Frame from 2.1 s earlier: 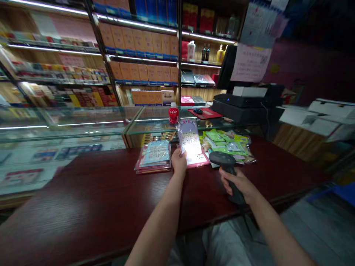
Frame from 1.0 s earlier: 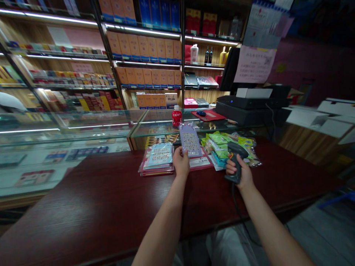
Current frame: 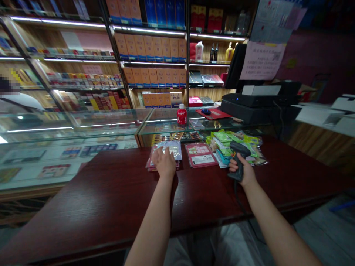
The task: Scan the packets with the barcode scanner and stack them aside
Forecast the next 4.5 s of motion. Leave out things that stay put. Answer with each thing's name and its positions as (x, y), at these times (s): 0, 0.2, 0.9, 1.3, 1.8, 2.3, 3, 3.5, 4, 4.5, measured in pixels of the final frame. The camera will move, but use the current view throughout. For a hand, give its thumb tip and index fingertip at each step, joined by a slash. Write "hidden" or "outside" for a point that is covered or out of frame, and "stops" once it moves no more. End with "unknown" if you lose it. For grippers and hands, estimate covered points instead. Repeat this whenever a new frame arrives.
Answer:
black barcode scanner: (239, 158) (239, 158) (240, 158) (240, 158) (240, 157) (239, 158) (237, 159) (234, 168) (236, 169) (239, 159)
pink sticker packet: (200, 154) (200, 154) (200, 154) (200, 154) (200, 154) (201, 151) (201, 146) (194, 137) stops
left hand: (172, 153)/(169, 148) (185, 157)/(181, 151) (194, 156)/(191, 154) (203, 159)/(189, 153) (202, 160)/(188, 151) (198, 160)/(189, 153) (195, 149)/(192, 149) (187, 146)/(186, 146) (187, 146)/(186, 146) (185, 144)/(185, 142)
right hand: (237, 154)/(234, 155) (237, 154)/(234, 155) (238, 153)/(235, 155) (238, 153)/(234, 154) (237, 152)/(234, 154) (236, 152)/(234, 154) (233, 155)/(230, 157) (226, 169)/(227, 168) (227, 170)/(229, 170) (235, 154)/(232, 157)

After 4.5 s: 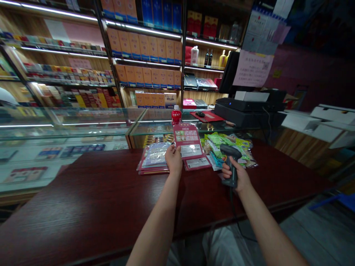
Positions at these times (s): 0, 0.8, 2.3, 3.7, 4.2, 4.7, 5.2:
black barcode scanner: (232, 163) (230, 165) (233, 164) (232, 178) (234, 173) (233, 160) (232, 161)
pink sticker packet: (188, 141) (162, 155) (157, 155) (157, 155) (157, 155) (157, 155) hidden
pink sticker packet: (196, 161) (196, 161) (197, 155) (194, 145) (194, 145) (194, 143) (168, 143)
left hand: (179, 147)/(179, 145) (151, 153)/(148, 150) (191, 158)/(186, 154) (186, 155)/(184, 153) (187, 155)/(185, 153) (187, 153)/(185, 151) (156, 149)/(157, 145)
right hand: (228, 158)/(226, 161) (228, 161)/(225, 162) (230, 160)/(227, 161) (223, 178)/(224, 178) (226, 172)/(226, 172) (233, 155)/(230, 156) (230, 157)/(228, 158)

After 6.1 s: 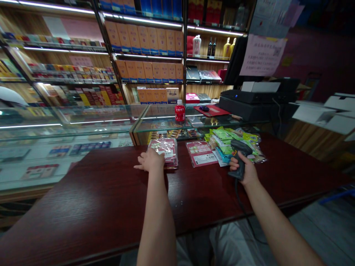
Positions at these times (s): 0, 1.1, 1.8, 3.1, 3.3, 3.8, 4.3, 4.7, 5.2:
black barcode scanner: (240, 157) (241, 155) (241, 156) (242, 174) (243, 174) (241, 156) (236, 155) stops
pink sticker packet: (201, 153) (202, 150) (197, 143) (197, 142) (198, 141) (199, 140) (196, 135) (168, 138) (161, 150)
left hand: (163, 153)/(153, 151) (197, 150)/(195, 152) (194, 152)/(190, 149) (190, 155)/(188, 149) (190, 155)/(188, 149) (191, 154)/(189, 148) (188, 149)/(187, 142) (156, 145)/(158, 137) (172, 148)/(168, 146)
right hand: (237, 153)/(234, 154) (238, 151)/(235, 153) (238, 151)/(235, 153) (233, 174)/(235, 174) (234, 174)/(235, 175) (237, 151)/(233, 153) (233, 151)/(229, 153) stops

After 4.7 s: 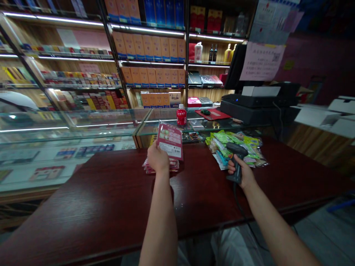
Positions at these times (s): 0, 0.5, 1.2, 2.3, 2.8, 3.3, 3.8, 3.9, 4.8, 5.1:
black barcode scanner: (237, 160) (237, 160) (239, 159) (252, 159) (251, 161) (245, 174) (243, 177) (244, 177) (250, 169) (251, 171)
pink sticker packet: (170, 141) (163, 153) stops
small green packet: hidden hidden hidden hidden (206, 142) (205, 145) (206, 144) (206, 144) (194, 152) (192, 151)
left hand: (158, 147)/(160, 140) (174, 151)/(170, 148) (182, 150)/(180, 148) unknown
right hand: (233, 155)/(230, 156) (233, 156)/(231, 157) (236, 155)/(233, 156) (249, 155)/(244, 156) (247, 157)/(242, 158) (236, 175)/(235, 174) (234, 178)/(234, 180) (235, 178)/(236, 180) (248, 165)/(242, 167) (248, 167)/(242, 168)

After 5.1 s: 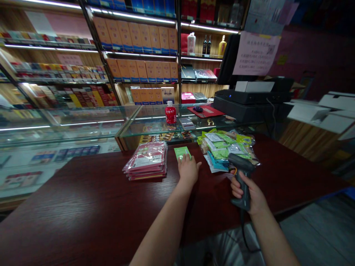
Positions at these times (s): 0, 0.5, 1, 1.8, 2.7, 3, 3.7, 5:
black barcode scanner: (242, 177) (243, 176) (256, 176) (255, 176) (239, 178) (231, 183) (242, 170) (245, 174)
small green packet: (182, 154) (175, 152) stops
small green packet: hidden hidden hidden (218, 134) (196, 145) (197, 146) (197, 147) (187, 151)
left hand: (199, 162)/(195, 157) (191, 157)/(187, 156) (215, 143)/(216, 140) (219, 133)/(218, 135) (195, 151)/(192, 153) (196, 152)/(193, 153) (195, 152)/(193, 154) (196, 159)/(194, 152)
right hand: (239, 172)/(233, 173) (241, 173)/(235, 173) (255, 171)/(249, 171) (254, 169)/(248, 170) (233, 174)/(229, 174) (221, 181)/(222, 182) (238, 166)/(233, 168) (241, 169)/(237, 170)

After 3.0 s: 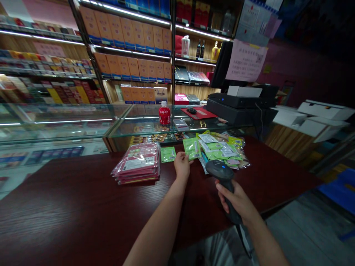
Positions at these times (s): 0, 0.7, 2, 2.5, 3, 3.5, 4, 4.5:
black barcode scanner: (225, 185) (235, 172) (238, 175) (237, 175) (255, 175) (266, 175) (268, 176) (264, 179)
small green packet: (191, 148) (191, 149) (181, 153) stops
small white sachet: (207, 138) (207, 138) (207, 138) (207, 138) (207, 138) (207, 138) (222, 134) (213, 139)
left hand: (190, 154)/(187, 155) (189, 154)/(187, 156) (190, 161)/(188, 155) (206, 152)/(202, 145) (207, 143)/(200, 139) (220, 141)/(211, 138) (222, 138)/(216, 140) (210, 143)/(207, 147)
right hand: (216, 184)/(217, 184) (232, 168)/(227, 170) (234, 170)/(230, 172) (234, 168)/(230, 171) (252, 169)/(247, 171) (264, 169)/(257, 170) (265, 169)/(259, 171) (260, 173)/(253, 174)

